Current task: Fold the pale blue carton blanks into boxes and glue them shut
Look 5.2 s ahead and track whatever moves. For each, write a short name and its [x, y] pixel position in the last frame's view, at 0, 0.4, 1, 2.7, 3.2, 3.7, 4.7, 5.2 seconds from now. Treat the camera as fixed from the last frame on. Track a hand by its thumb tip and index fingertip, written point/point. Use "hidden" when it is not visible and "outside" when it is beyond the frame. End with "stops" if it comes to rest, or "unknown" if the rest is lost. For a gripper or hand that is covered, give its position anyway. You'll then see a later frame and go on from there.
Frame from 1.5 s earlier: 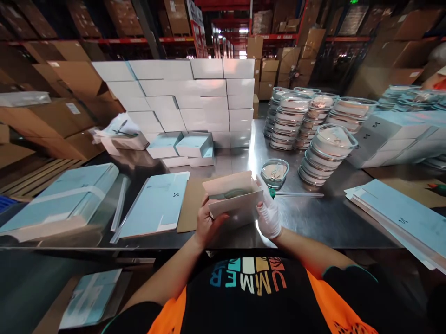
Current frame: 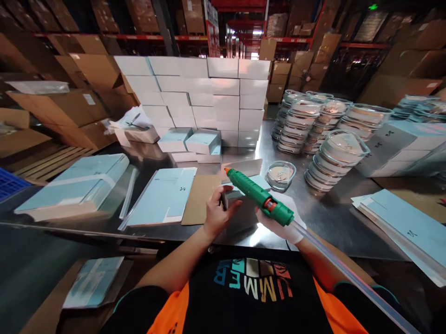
green hot glue gun: [259, 197] [282, 186] [268, 213] stops
pale blue carton: [240, 197] [241, 196] [249, 196] hidden [227, 148] stops
pale blue carton: [163, 196] [163, 196] [163, 196] [163, 196] [163, 196] [170, 193] [176, 170] [239, 191]
right hand: [254, 208]/[261, 212] [274, 190]/[268, 199] [255, 184]/[251, 174] unknown

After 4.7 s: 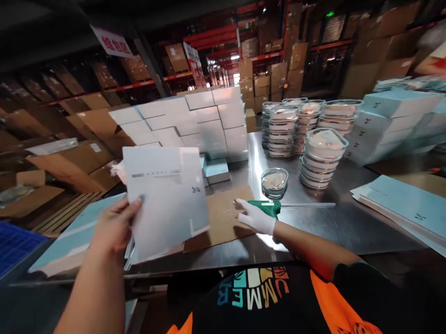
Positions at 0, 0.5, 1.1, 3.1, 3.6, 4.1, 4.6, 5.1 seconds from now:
green hot glue gun: [268, 208] [268, 208] [268, 208] [247, 204] [270, 194] [275, 231] stops
pale blue carton: [167, 199] [231, 207] [225, 212] [230, 206] [227, 214] [243, 212] [238, 220] [226, 210]
left hand: [148, 198]/[151, 195] [228, 221]/[204, 195] [221, 226]/[207, 205] [228, 208]/[217, 197] [211, 206]/[206, 195] [225, 209]/[223, 197] [225, 217]/[226, 208] [217, 214]/[212, 182]

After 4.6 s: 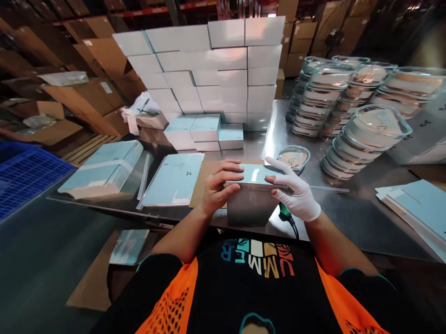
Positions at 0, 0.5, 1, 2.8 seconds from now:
pale blue carton: [249, 193] [243, 181] [248, 171] [256, 192]
lidded glass container: [293, 160] [293, 160] [312, 142] [257, 185]
left hand: [240, 188]/[243, 178] [232, 183]/[232, 146] [231, 195]/[218, 172] [245, 207]/[246, 199]
right hand: [272, 190]/[265, 181] [267, 165]/[270, 145] [338, 137]/[331, 136] [292, 193]/[265, 181]

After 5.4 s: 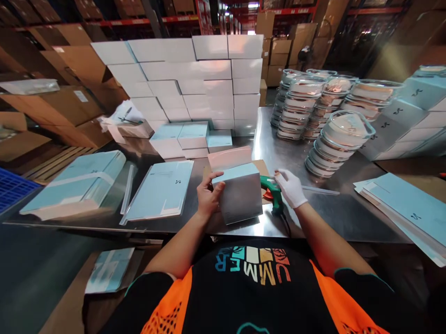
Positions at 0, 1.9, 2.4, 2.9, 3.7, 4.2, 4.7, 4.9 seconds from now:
pale blue carton: [238, 188] [221, 132] stops
pale blue carton: [161, 190] [166, 188] [188, 184] [240, 174] [250, 189] [229, 210] [247, 187] [245, 187]
left hand: [224, 181]/[222, 175] [162, 194]/[143, 193] unknown
right hand: [272, 171]/[273, 174] [233, 146]/[234, 143] [235, 173]/[231, 163] [259, 174]/[257, 157] [293, 183]/[283, 176] unknown

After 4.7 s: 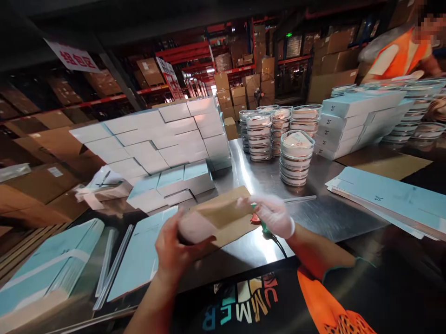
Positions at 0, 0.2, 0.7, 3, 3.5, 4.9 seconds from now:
pale blue carton: [216, 218] [215, 218] [208, 221] [217, 225] [216, 219] [158, 185]
left hand: [208, 230]/[184, 210] [209, 230]/[176, 210] [211, 237]/[193, 224] [194, 218]/[190, 207] [204, 223]/[194, 206] [173, 214]/[156, 208]
right hand: [243, 208]/[236, 196] [234, 217]/[230, 185] [223, 208]/[217, 200] unknown

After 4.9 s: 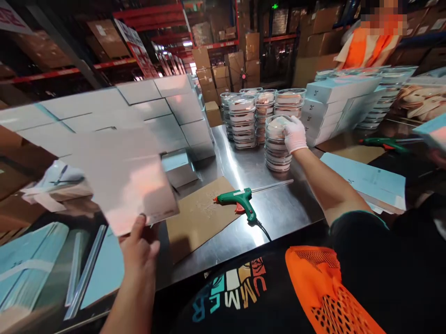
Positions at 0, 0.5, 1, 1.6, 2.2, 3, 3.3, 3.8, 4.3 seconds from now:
green hot glue gun: [238, 200] [238, 200] [238, 200] [238, 200] [238, 200] [236, 200] [237, 196] [237, 190] [238, 183]
pale blue carton: [125, 181] [207, 155] [239, 159] [210, 204] [225, 210] [201, 222] [188, 221] [194, 218] [197, 216]
lidded glass container: hidden [246, 133] [277, 133] [238, 167] [221, 207] hidden hidden hidden hidden
short stack of glass containers: hidden [247, 149] [252, 171] stops
left hand: [148, 212]/[127, 206] [209, 192]/[213, 186] [230, 190]/[228, 175] [201, 235]/[185, 223] [216, 244]/[197, 217] [195, 237]/[186, 224] [172, 226]/[170, 216] [192, 217]/[181, 209] [192, 215]/[182, 209]

